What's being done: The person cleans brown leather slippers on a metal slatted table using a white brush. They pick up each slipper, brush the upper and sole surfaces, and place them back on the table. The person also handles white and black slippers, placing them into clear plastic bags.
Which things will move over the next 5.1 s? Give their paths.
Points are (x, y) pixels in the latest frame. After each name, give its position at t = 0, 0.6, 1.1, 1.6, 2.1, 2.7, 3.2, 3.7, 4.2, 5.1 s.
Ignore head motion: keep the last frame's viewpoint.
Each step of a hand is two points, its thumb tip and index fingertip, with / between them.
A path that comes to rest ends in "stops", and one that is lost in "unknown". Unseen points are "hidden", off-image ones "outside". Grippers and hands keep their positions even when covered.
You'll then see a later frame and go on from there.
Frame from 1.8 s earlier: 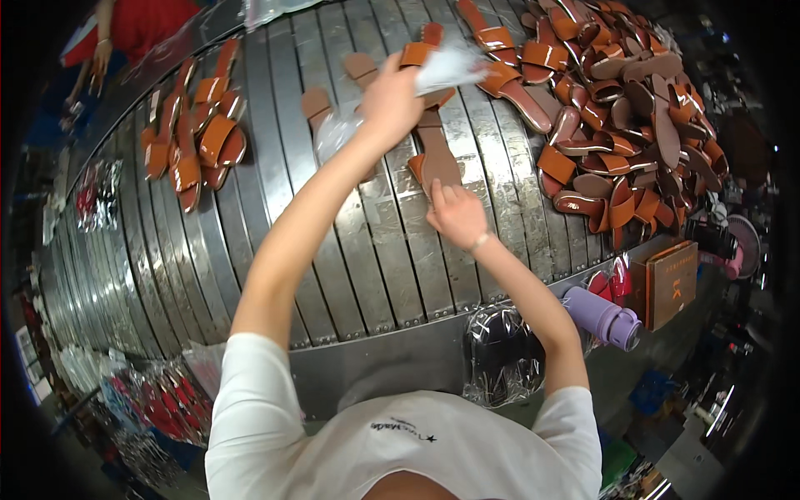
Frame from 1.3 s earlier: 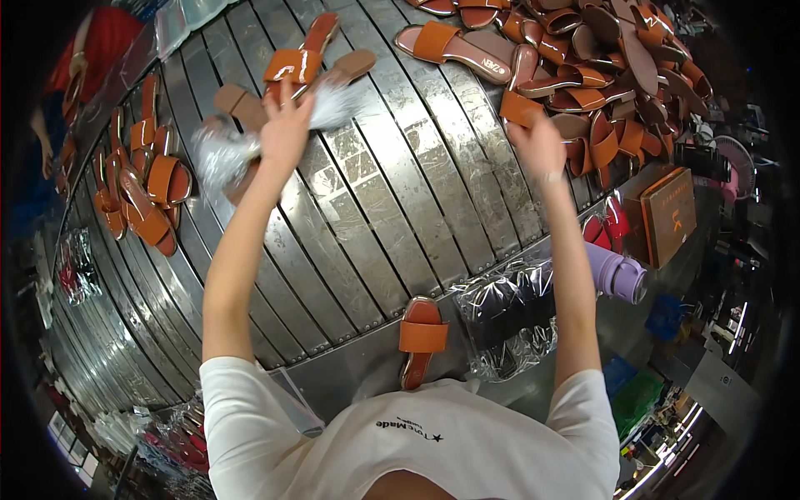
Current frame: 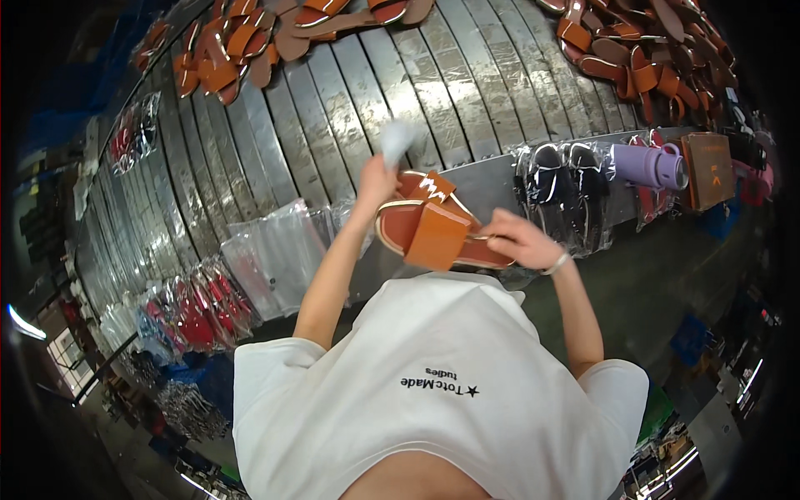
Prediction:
white brush-like bundle of plastic strands: (392, 150) (421, 171) (445, 175) (449, 164) (422, 215) (405, 208) (359, 171) (232, 112) (426, 142) (415, 186)
brown leather slipper: (428, 191) (439, 208) (443, 202) (450, 195) (459, 206) (459, 206) (418, 181) hidden hidden hidden
brown leather slipper: (444, 237) (430, 254) (430, 254) (430, 254) (424, 256) (424, 253) (416, 204) outside outside hidden
brown leather slipper: hidden hidden hidden hidden hidden (604, 67) (604, 67) (594, 72) (441, 180) (448, 245)
brown leather slipper: hidden hidden hidden hidden hidden (572, 21) (572, 21) (572, 21) (568, 22) (456, 194)
left hand: (390, 165)/(389, 163) (416, 193)/(415, 191) (428, 194)/(428, 188) (432, 188)/(432, 180) (401, 236)/(401, 225) (403, 236)/(403, 233) (371, 192)/(368, 192) (268, 105)/(265, 102) (420, 157)/(415, 155) (423, 206)/(428, 208)
right hand: (491, 242)/(482, 236) (441, 205)/(436, 200) (455, 205)/(450, 194) (461, 200)/(456, 192) (431, 264)/(431, 263) (420, 247)/(415, 248) (450, 172)/(446, 175) (582, 54)/(584, 73) (560, 54)/(559, 56) (439, 153)/(432, 145)

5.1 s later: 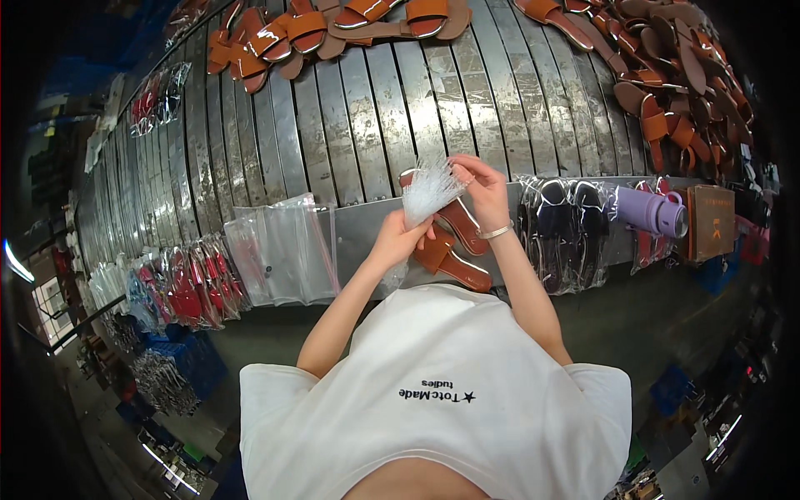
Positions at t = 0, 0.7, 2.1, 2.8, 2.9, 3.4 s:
white brush-like bundle of plastic strands: (426, 197) (393, 149) (430, 217) (428, 222) (427, 221) (285, 71)
brown leather slipper: (450, 260) (450, 260) (454, 269) (453, 269) (446, 267) (411, 75)
brown leather slipper: (455, 215) (455, 215) (455, 215) (455, 215) (455, 215) (366, 28)
left hand: (431, 218)/(435, 220) (393, 174)/(393, 172) (432, 245)/(430, 244) (429, 249)/(429, 245) (428, 247)/(428, 241) (321, 89)/(320, 82)
right hand: (455, 171)/(450, 161) (546, 204)/(544, 199) (447, 255)/(444, 255) (438, 253)/(436, 253) (435, 252)/(432, 250) (586, 63)/(591, 63)

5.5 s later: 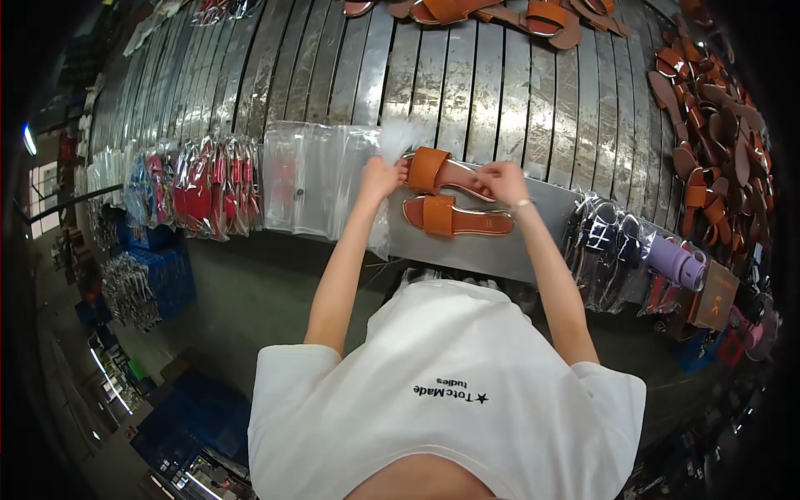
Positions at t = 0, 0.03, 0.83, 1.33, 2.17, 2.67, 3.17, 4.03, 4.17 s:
white brush-like bundle of plastic strands: (395, 144) (396, 143) (416, 152) (421, 184) (412, 194) (407, 196) (362, 101) (503, 130) (509, 116)
brown leather slipper: (456, 217) (456, 217) (456, 217) (455, 224) (463, 231) (460, 231) (449, 92) hidden hidden
brown leather slipper: (448, 175) (444, 175) (454, 174) (461, 178) (461, 178) (461, 178) (453, 127) hidden hidden
left hand: (403, 163)/(403, 166) (404, 164)/(405, 166) (403, 174)/(402, 172) (420, 214)/(420, 212) (425, 221)/(426, 213) (424, 225)/(423, 215) (381, 99)/(375, 91) (498, 147)/(497, 140) (506, 136)/(507, 124)
right hand: (484, 165)/(482, 166) (473, 171)/(472, 173) (478, 180)/(482, 181) (462, 236)/(463, 239) (450, 227)/(447, 226) (448, 228)/(443, 229) (649, 144)/(650, 144) (688, 151)/(692, 163) (714, 187)/(722, 209)

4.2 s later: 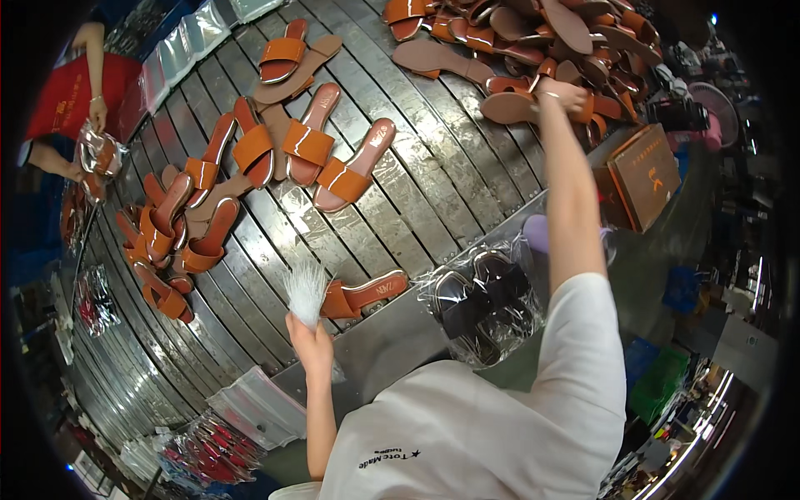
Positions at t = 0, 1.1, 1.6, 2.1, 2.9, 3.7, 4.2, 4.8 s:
white brush-like bundle of plastic strands: (306, 296) (305, 292) (305, 282) (232, 269) (306, 236) (320, 280) (314, 281) (304, 281)
brown leather slipper: (581, 104) (287, 282) (287, 282) (287, 282) (339, 245) stops
left hand: (318, 318)/(311, 305) (309, 317)/(296, 305) (308, 306)/(292, 293) (241, 289)/(239, 282) (319, 254)/(316, 246) (334, 302)/(334, 295) (331, 298)/(332, 293) (321, 296)/(321, 292)
right hand: (558, 82)/(584, 94) (303, 253)/(300, 258) (308, 247)/(306, 242) (452, 116)/(451, 126) (338, 246)/(331, 247) (359, 292)/(354, 293) (352, 294)/(346, 293) (344, 292)/(336, 292)

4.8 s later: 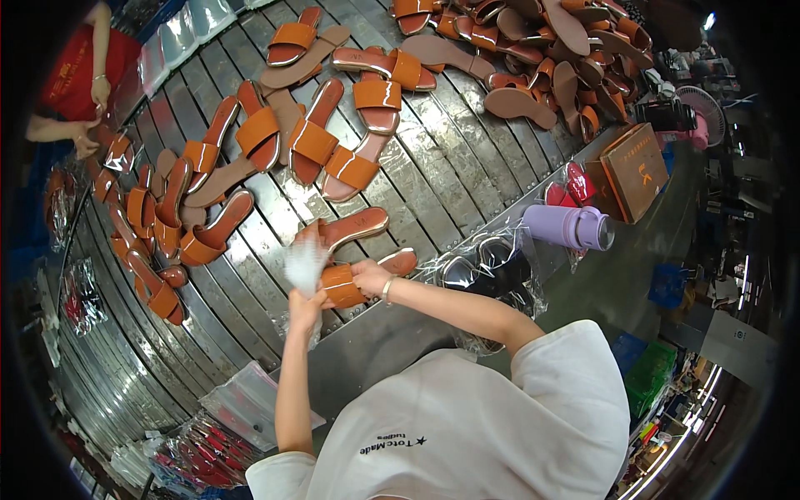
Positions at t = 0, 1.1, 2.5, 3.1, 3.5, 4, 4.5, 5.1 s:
white brush-like bundle of plastic strands: (305, 269) (308, 255) (317, 254) (367, 220) (375, 183) (243, 224) (319, 251) (314, 242)
brown leather slipper: (355, 165) (355, 165) (355, 165) (355, 165) (350, 164) (206, 193) hidden hidden
brown leather slipper: (519, 106) (514, 135) (358, 263) stops
brown leather slipper: (376, 102) (376, 102) (376, 102) (312, 132) (303, 164) stops
brown leather slipper: (385, 67) (385, 67) (344, 50) (284, 74) (289, 76) (285, 110) stops
left hand: (323, 284)/(323, 280) (331, 263)/(334, 253) (322, 269)/(320, 262) (356, 237)/(357, 218) (363, 194)/(360, 176) (222, 242)/(235, 216) (307, 276)/(304, 260) (321, 259)/(316, 256)
right hand: (348, 279)/(339, 279) (481, 132)/(497, 129) (394, 67)/(396, 68) (323, 90)/(326, 92) (301, 57)/(302, 54) (391, 51)/(393, 47) (485, 105)/(509, 92) (489, 31)/(518, 32)

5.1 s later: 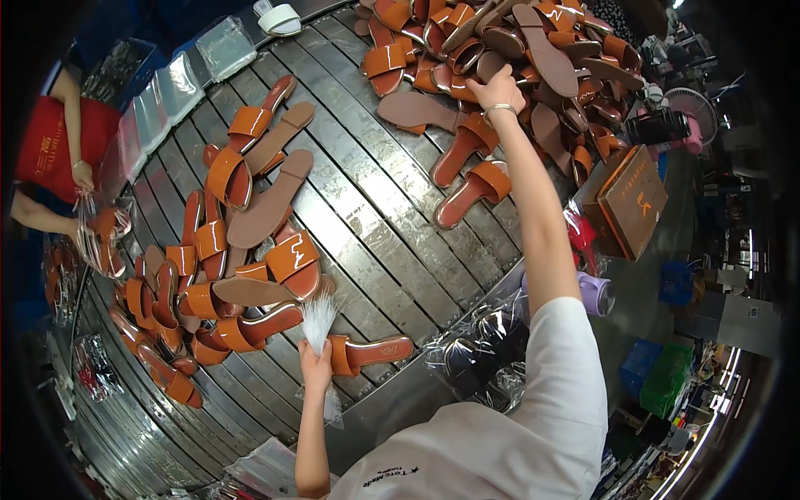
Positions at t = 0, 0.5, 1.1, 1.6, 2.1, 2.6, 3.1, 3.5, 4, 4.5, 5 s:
white brush-like bundle of plastic strands: (318, 325) (318, 325) (324, 328) (312, 389) (290, 332) (300, 343) (322, 363) (322, 364) (224, 384) (205, 421) (244, 402)
brown leather slipper: (362, 354) (362, 354) (362, 354) (362, 354) (362, 354) (362, 354) (365, 397) (367, 395) (276, 390) hidden hidden
brown leather slipper: hidden hidden (439, 67) (340, 336) (330, 333) (345, 332) (352, 333) (352, 333) (296, 367) hidden hidden
brown leather slipper: (465, 147) (465, 147) (465, 147) (465, 147) (465, 147) (465, 147) (465, 147) (465, 147) (465, 147) (465, 147) (449, 218)
brown leather slipper: (474, 194) (474, 194) (474, 194) (474, 194) (474, 194) (474, 194) (474, 194) (474, 194) (474, 194) (470, 194) (474, 248)
brown leather slipper: (494, 69) (465, 128) (448, 146) (448, 146) hidden hidden hidden hidden hidden hidden hidden
left hand: (326, 342)/(321, 337) (327, 343)/(321, 338) (332, 349)/(324, 339) (326, 398)/(326, 389) (302, 350)/(301, 344) (308, 368)/(306, 364) (338, 385)/(339, 379) (339, 384)/(339, 376) (250, 391)/(245, 383) (223, 419)/(219, 405) (268, 413)/(271, 399)
right hand: (472, 80)/(504, 75) (450, 160)/(464, 131) (433, 71)/(451, 56) (331, 362)/(334, 341) (343, 337)/(343, 334) (375, 342)/(375, 343) (365, 379)/(360, 377) (364, 378)/(358, 374) (379, 254)/(379, 260) (464, 189)/(508, 174) (474, 216)/(482, 190)

